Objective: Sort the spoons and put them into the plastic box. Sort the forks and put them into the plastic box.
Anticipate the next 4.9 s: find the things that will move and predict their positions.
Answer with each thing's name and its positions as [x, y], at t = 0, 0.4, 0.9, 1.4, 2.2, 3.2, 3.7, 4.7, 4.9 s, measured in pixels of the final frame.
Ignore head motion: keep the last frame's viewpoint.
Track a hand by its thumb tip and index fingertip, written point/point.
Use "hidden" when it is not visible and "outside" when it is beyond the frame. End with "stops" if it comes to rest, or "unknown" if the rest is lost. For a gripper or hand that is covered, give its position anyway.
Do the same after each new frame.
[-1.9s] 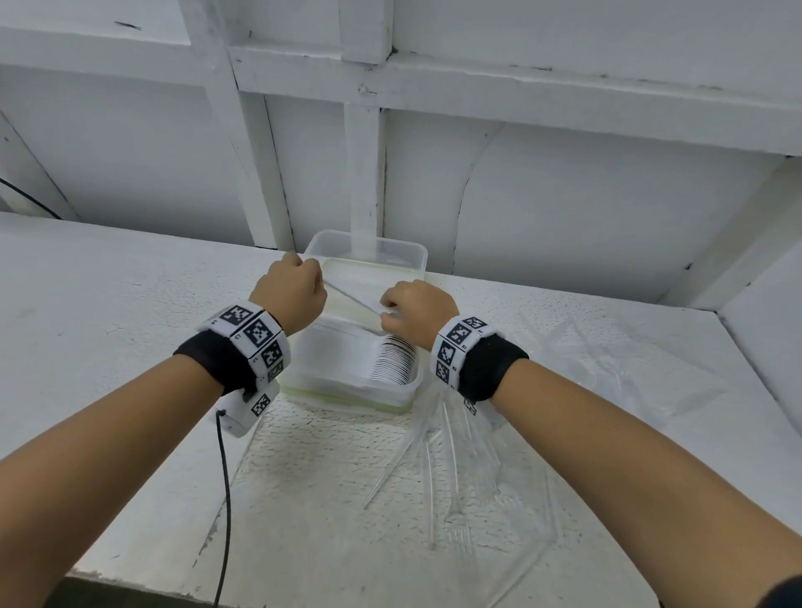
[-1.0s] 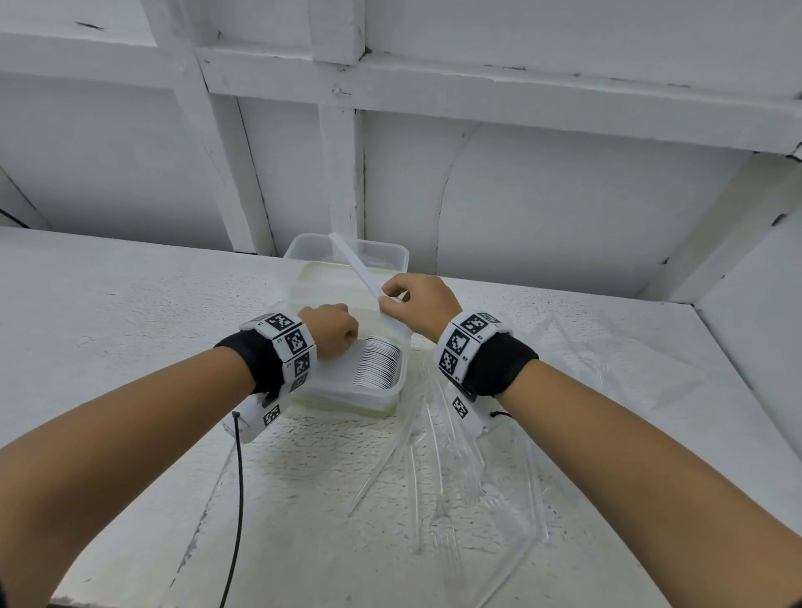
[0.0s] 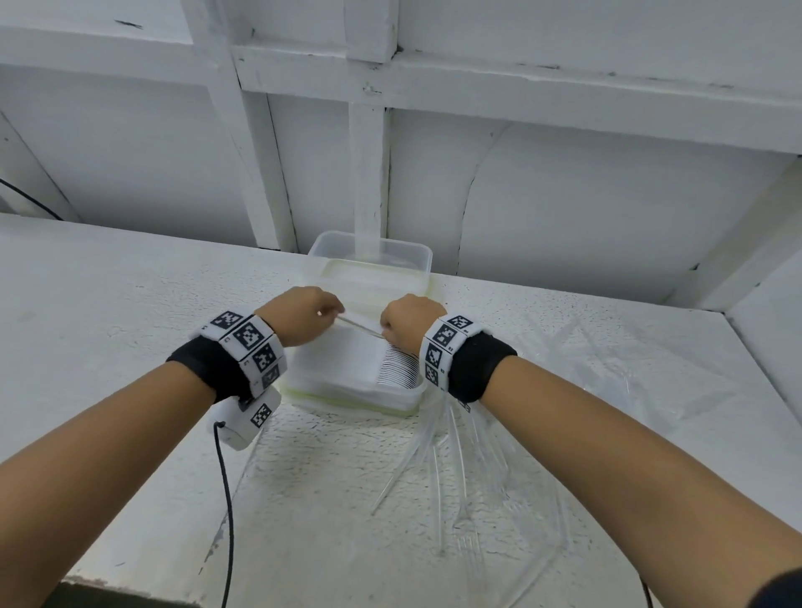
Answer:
bunch of clear plastic forks: hidden hidden hidden hidden hidden [455, 420] [434, 427] [473, 472] [480, 443]
left hand: [332, 305]/[342, 304] [302, 311]/[300, 299] [301, 309]/[298, 298] [437, 417]/[433, 412] [411, 547]/[448, 501] [440, 415]/[453, 416] [421, 424]/[434, 432] [480, 464]/[485, 455] [498, 445]/[492, 431]
right hand: [388, 323]/[393, 327] [381, 325]/[378, 327] [389, 319]/[386, 324] [516, 427]/[502, 423] [533, 538]/[503, 516] [534, 494]/[492, 495] [559, 532]/[526, 532] [599, 419]/[578, 405] [576, 411]/[549, 389]

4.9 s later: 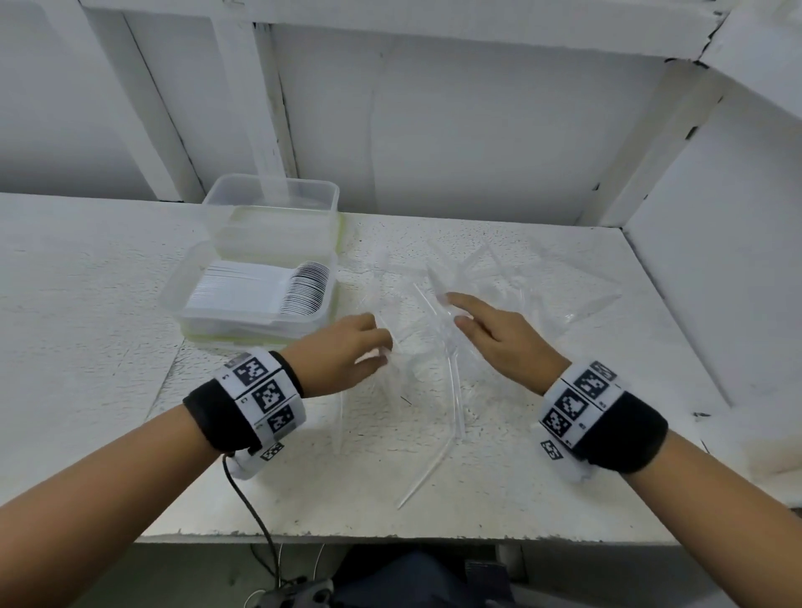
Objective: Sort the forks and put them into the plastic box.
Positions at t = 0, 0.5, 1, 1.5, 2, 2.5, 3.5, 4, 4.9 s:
bunch of clear plastic forks: [376, 356] [315, 317] [329, 359] [350, 371] [373, 384] [313, 345] [364, 339] [371, 333] [374, 347]
few clear plastic forks: hidden hidden [461, 298] [509, 345] [488, 357] [467, 354] [413, 274] [426, 272] [421, 269]
left hand: [390, 355]/[390, 346] [323, 318]/[315, 334] [347, 366]/[338, 371] [463, 451]/[429, 433] [375, 396]/[366, 410] [335, 327]/[341, 342] [390, 312]/[406, 327] [389, 306]/[395, 330] [375, 305]/[396, 339]
right hand: [458, 315]/[435, 299] [414, 356]/[398, 357] [469, 308]/[459, 321] [493, 340]/[495, 349] [482, 360]/[497, 376] [476, 360]/[488, 374] [394, 314]/[412, 332] [411, 306]/[397, 299] [396, 310]/[401, 310]

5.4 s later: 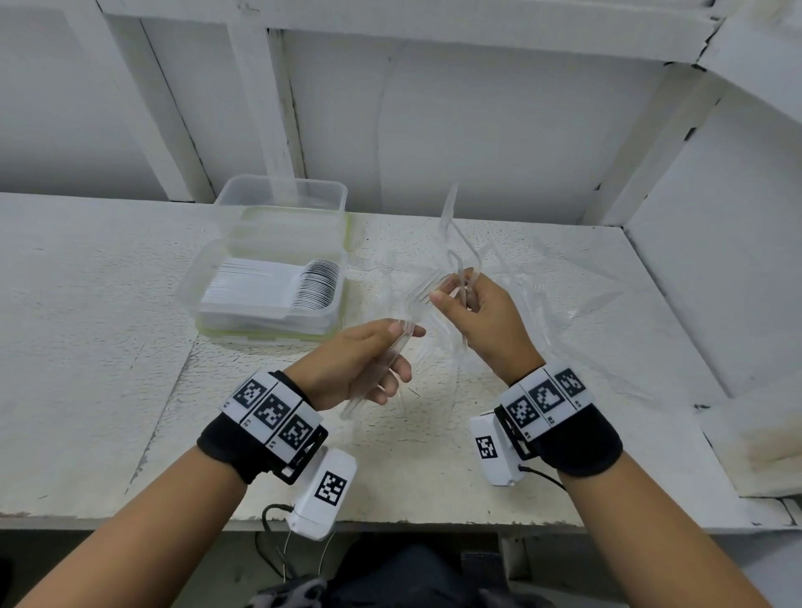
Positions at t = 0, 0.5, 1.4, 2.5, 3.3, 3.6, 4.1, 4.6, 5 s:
bunch of clear plastic forks: [395, 341] [391, 344] [399, 339] [410, 348] [409, 338] [410, 346] [416, 346] [413, 344] [399, 316]
few clear plastic forks: [459, 261] [459, 269] [431, 299] [450, 275] hidden hidden hidden hidden hidden
left hand: [405, 320]/[428, 332] [406, 327]/[420, 345] [408, 315]/[420, 324] [422, 335]/[434, 341] [414, 319]/[426, 327] [419, 324]/[425, 332] [424, 331]/[430, 330] [422, 329]/[425, 326] [412, 312]/[409, 307]
right hand: [429, 289]/[434, 286] [436, 285]/[451, 274] [419, 311]/[417, 315] [439, 302]/[430, 310] [420, 324]/[412, 312] [445, 312]/[432, 298] [431, 313]/[421, 294] [433, 320]/[414, 308] [408, 334]/[418, 294]

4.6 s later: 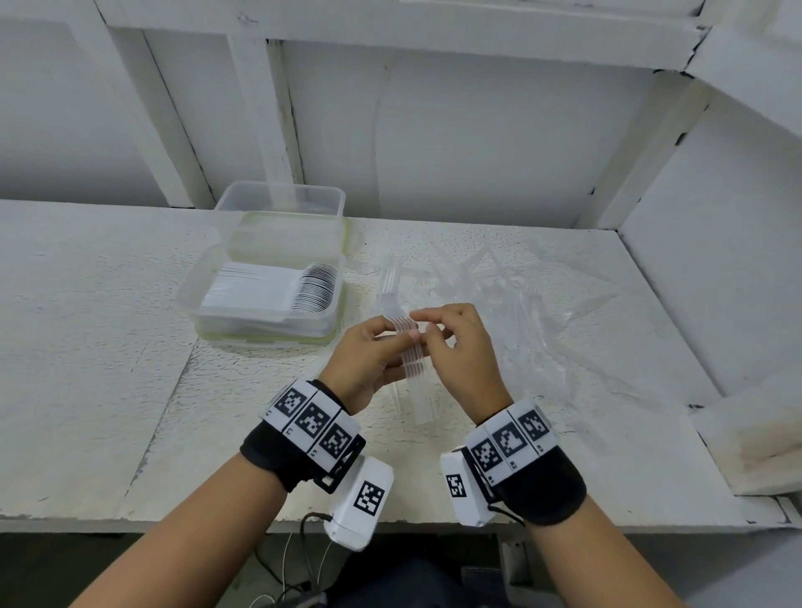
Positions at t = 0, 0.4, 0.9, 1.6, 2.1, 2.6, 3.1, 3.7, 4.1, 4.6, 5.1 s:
bunch of clear plastic forks: [410, 345] [395, 317] [372, 287] [306, 178] [279, 224] [274, 239] [280, 227] hidden hidden hidden hidden
bunch of clear plastic forks: hidden hidden hidden hidden hidden hidden hidden hidden hidden [318, 368] [338, 344]
left hand: [418, 330]/[422, 327] [409, 314]/[406, 309] [374, 263]/[383, 280] [240, 149]/[252, 175] [214, 213]/[216, 227] [219, 217]/[218, 227] [232, 164]/[243, 175] [336, 353]/[333, 351] [331, 355]/[331, 345] [298, 364]/[311, 357] [336, 342]/[330, 350]
right hand: [429, 322]/[410, 310] [404, 335]/[415, 296] [395, 321]/[389, 290] [332, 190]/[331, 178] [295, 223]/[294, 216] [287, 231]/[303, 241] [330, 211]/[325, 212] [427, 359]/[418, 355] [427, 362]/[418, 360] [366, 334]/[371, 332] [454, 343]/[444, 323]

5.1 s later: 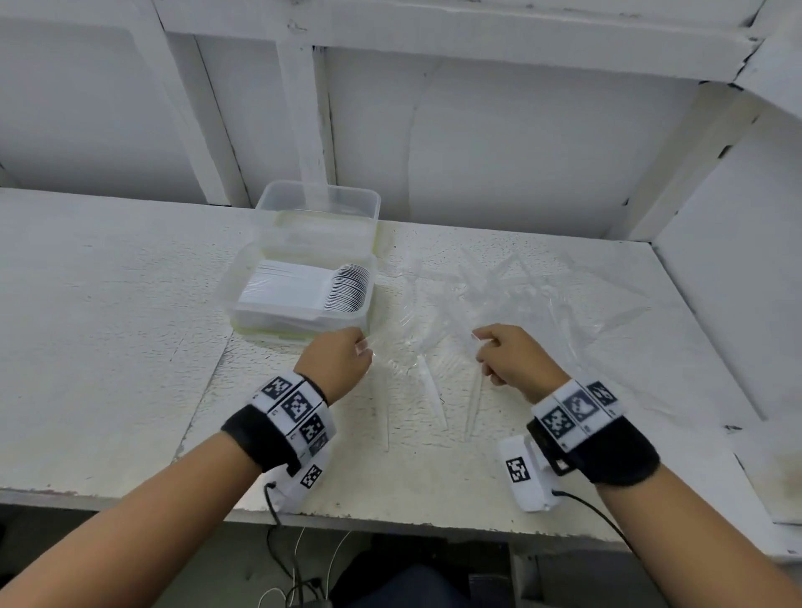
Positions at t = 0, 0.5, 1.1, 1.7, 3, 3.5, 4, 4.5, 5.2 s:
bunch of clear plastic forks: [368, 345] [375, 358] [354, 338] [383, 368] [312, 355] [320, 353] [365, 340] [426, 322] [452, 324]
few clear plastic forks: [476, 338] [461, 349] [451, 361] [479, 359] [400, 311] [405, 320] [489, 286] [546, 278] [541, 278]
left hand: [367, 343]/[360, 350] [367, 357]/[356, 362] [365, 351]/[352, 360] [390, 382]/[364, 396] [309, 364]/[316, 385] [319, 365]/[326, 385] [378, 346]/[381, 357] [440, 337]/[443, 329] [458, 333]/[458, 320]
right hand: [484, 349]/[473, 328] [471, 353]/[457, 358] [451, 362]/[456, 373] [468, 363]/[463, 371] [393, 334]/[400, 316] [386, 356]/[398, 352] [468, 315]/[467, 309] [512, 305]/[507, 297] [498, 290]/[510, 270]

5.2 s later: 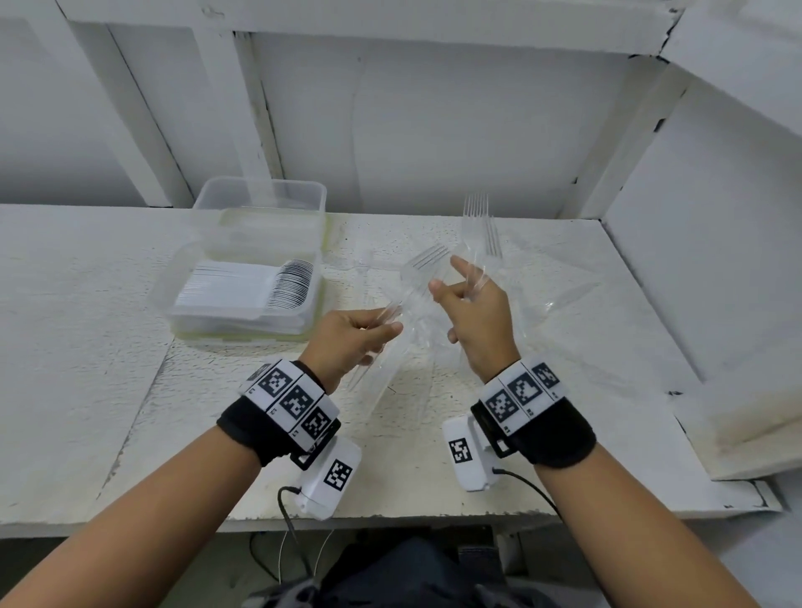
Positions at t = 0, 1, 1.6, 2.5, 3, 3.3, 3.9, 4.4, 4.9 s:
bunch of clear plastic forks: [393, 313] [399, 336] [402, 336] [390, 325] [396, 338] [398, 343] [372, 317] [379, 322] [377, 327]
few clear plastic forks: [477, 261] [473, 263] [466, 260] [448, 257] [448, 255] [445, 254] [420, 280] [398, 297] [411, 314]
left hand: [400, 322]/[401, 308] [383, 310]/[401, 325] [401, 321]/[420, 331] [386, 299]/[410, 335] [405, 325]/[419, 349] [415, 333]/[428, 338] [384, 308]/[391, 308] [389, 307]/[403, 312] [386, 318]/[395, 315]
right hand: [435, 276]/[449, 254] [442, 282]/[434, 299] [437, 268]/[430, 282] [426, 261]/[426, 242] [424, 255]/[422, 267] [423, 254]/[419, 264] [410, 290]/[403, 276] [394, 298]/[382, 289] [404, 291]/[386, 282]

